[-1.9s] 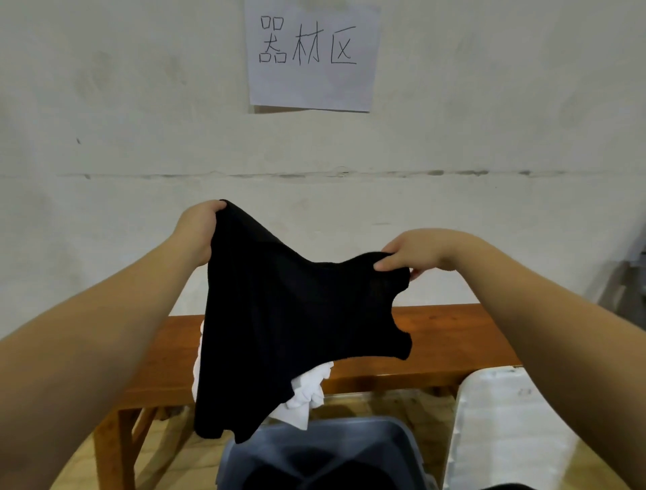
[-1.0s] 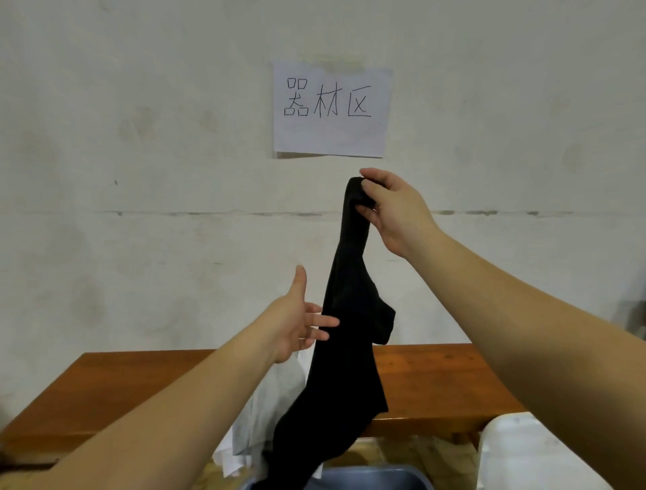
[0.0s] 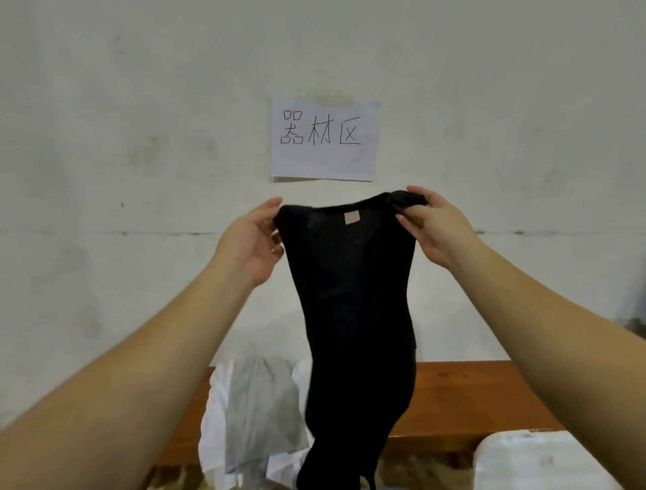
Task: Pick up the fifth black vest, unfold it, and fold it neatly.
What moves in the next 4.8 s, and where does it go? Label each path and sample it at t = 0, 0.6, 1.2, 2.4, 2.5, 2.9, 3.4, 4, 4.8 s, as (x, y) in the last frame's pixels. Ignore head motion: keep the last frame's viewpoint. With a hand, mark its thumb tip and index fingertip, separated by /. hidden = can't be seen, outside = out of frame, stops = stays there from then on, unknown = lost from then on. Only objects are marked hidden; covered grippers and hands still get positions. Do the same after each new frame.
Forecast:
black vest: (355, 343) (336, 359) (327, 368) (307, 399) (309, 403) (313, 394) (317, 447) (344, 484) (300, 478)
left hand: (280, 213)/(282, 201) (270, 186)/(273, 190) (299, 204)/(306, 202) (272, 234)/(281, 233) (265, 237)/(273, 235) (283, 240)/(286, 236) (302, 313)/(306, 323) outside/(329, 485) (243, 396)/(249, 393)
right hand: (406, 211)/(405, 191) (401, 212)/(397, 212) (363, 206)/(363, 216) (362, 379)/(370, 387) (372, 376)/(378, 385) (356, 325)/(342, 315) (331, 374)/(321, 371) (359, 395)/(338, 392) (411, 414)/(405, 414)

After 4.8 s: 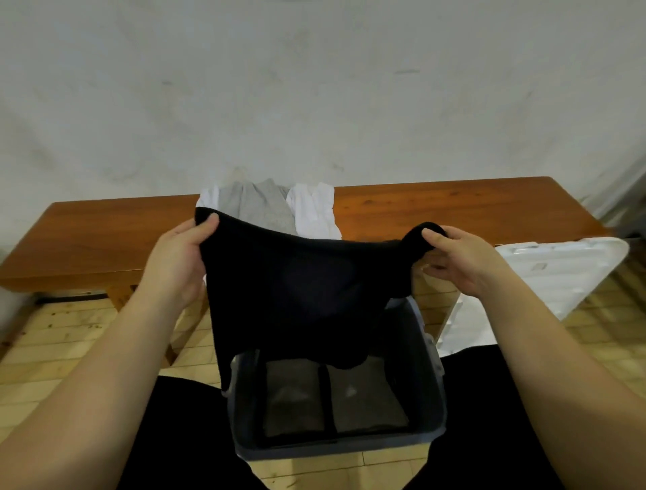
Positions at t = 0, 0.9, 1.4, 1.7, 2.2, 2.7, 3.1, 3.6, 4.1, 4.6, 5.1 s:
black vest: (298, 293) (308, 249) (310, 246) (316, 230) (316, 213) (327, 256) (346, 209) (335, 208) (354, 144) (346, 171) (383, 168)
left hand: (219, 219)/(228, 215) (132, 157)/(146, 154) (151, 167)/(161, 157) (142, 140)/(139, 144) (127, 109)/(144, 106) outside outside (322, 7)/(302, 3) (273, 130)/(274, 135) (280, 59)/(288, 57) (317, 69)/(327, 74)
right hand: (423, 232)/(415, 232) (463, 160)/(460, 162) (470, 188)/(460, 174) (482, 160)/(481, 170) (503, 113)/(487, 113) (368, 13)/outside (334, 15)/outside (325, 18)/outside outside (457, 77)/(451, 61) (498, 85)/(501, 93)

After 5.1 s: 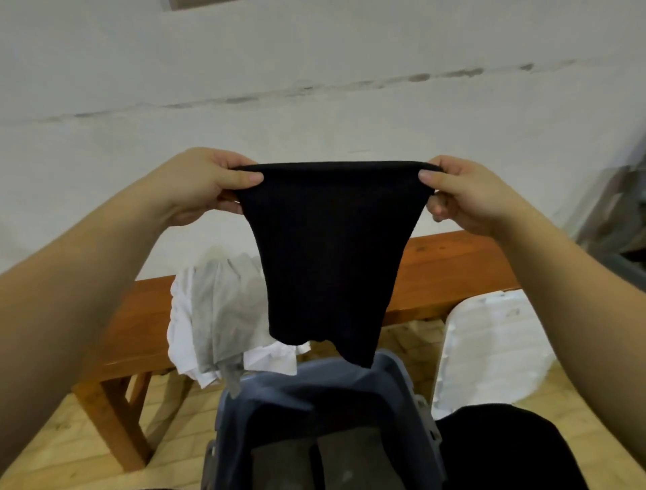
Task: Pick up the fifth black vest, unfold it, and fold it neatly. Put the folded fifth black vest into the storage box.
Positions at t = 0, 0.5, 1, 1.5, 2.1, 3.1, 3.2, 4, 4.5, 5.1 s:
black vest: (331, 253) (366, 247) (361, 243) (367, 273) (371, 280) (368, 338) (356, 355) (280, 428) (284, 478) (281, 464)
left hand: (261, 178)/(270, 180) (308, 188)/(315, 191) (324, 193)/(325, 192) (323, 287)/(330, 284) (330, 291)/(319, 291) (319, 357)/(323, 354) (312, 374)/(317, 369) (245, 452)/(241, 455) outside (257, 474)/(256, 483)
right hand: (418, 175)/(421, 182) (424, 174)/(422, 177) (402, 191)/(400, 192) (414, 286)/(407, 281) (406, 295)/(409, 310) (411, 356)/(406, 360) (404, 368)/(399, 373) (324, 439)/(324, 435) outside (323, 468)/(326, 477)

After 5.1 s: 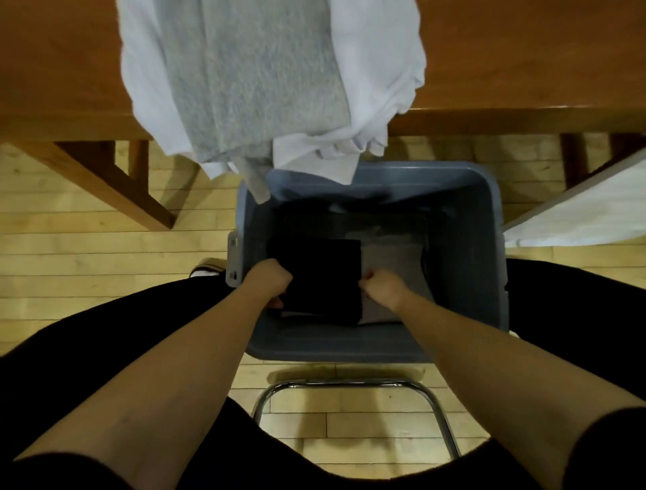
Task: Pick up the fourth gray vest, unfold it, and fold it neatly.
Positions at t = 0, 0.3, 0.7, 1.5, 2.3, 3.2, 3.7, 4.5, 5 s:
black vest: (319, 279) (305, 311) (305, 311) (305, 311) (305, 311) hidden hidden hidden hidden
gray vest: (257, 76) (257, 76) (257, 76) (218, 0) (182, 70) hidden hidden hidden hidden
left hand: (288, 277)/(286, 282) (289, 248)/(287, 254) (254, 162)/(252, 158) (261, 117)/(251, 87) outside unknown
right hand: (361, 282)/(364, 290) (359, 258)/(359, 261) (363, 159)/(355, 147) (280, 114)/(292, 79) outside unknown

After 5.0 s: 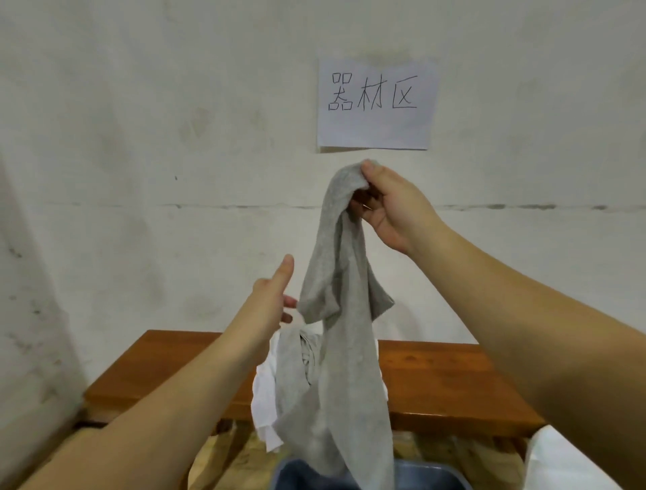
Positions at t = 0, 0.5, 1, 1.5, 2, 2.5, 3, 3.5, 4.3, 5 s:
gray vest: (345, 333) (362, 333) (354, 319) (357, 324) (359, 338) (343, 349) (343, 366) (336, 371) (364, 380) (355, 383)
left hand: (285, 254)/(287, 282) (308, 241)/(311, 233) (292, 172)/(293, 165) (287, 162)/(283, 175) (299, 197)/(303, 199) (351, 208)/(360, 212) (332, 213)/(341, 215) (322, 221)/(330, 219) (362, 351)/(330, 310) (312, 288)/(323, 298)
right hand: (363, 166)/(354, 171) (407, 162)/(402, 165) (427, 163)/(422, 163) (422, 189)/(422, 177) (416, 198)/(413, 193) (349, 198)/(354, 200) (355, 344)/(360, 347) (368, 322)/(354, 308) (373, 286)/(361, 281) (406, 283)/(395, 281)

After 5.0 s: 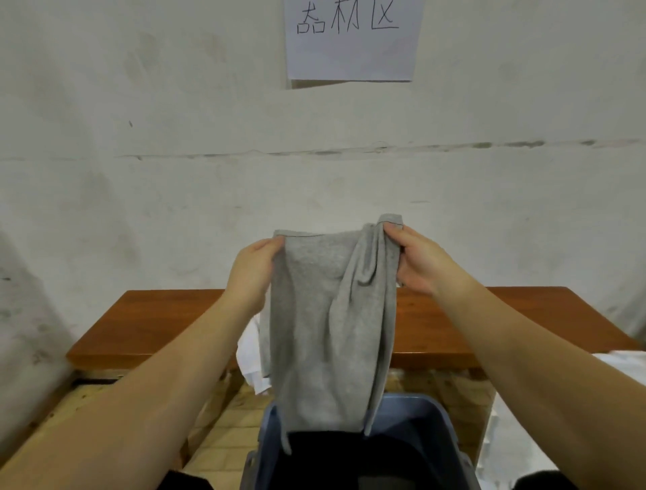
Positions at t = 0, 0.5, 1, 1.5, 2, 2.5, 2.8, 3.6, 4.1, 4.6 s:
gray vest: (331, 328) (329, 323) (327, 314) (332, 315) (339, 300) (335, 326) (353, 318) (347, 299) (356, 279) (324, 299)
left hand: (283, 236)/(295, 245) (220, 215)/(227, 227) (208, 231)/(220, 230) (222, 239)/(226, 238) (224, 220)/(224, 226) (263, 184)/(272, 195) (362, 181)/(369, 188) (341, 187)/(344, 210) (299, 243)/(286, 247) (287, 221)/(293, 221)
right hand: (383, 227)/(372, 225) (446, 238)/(437, 242) (452, 244)/(445, 243) (459, 254)/(455, 251) (473, 233)/(468, 229) (444, 188)/(438, 190) (350, 189)/(351, 188) (349, 194)/(362, 190) (393, 197)/(404, 192) (392, 235)/(401, 239)

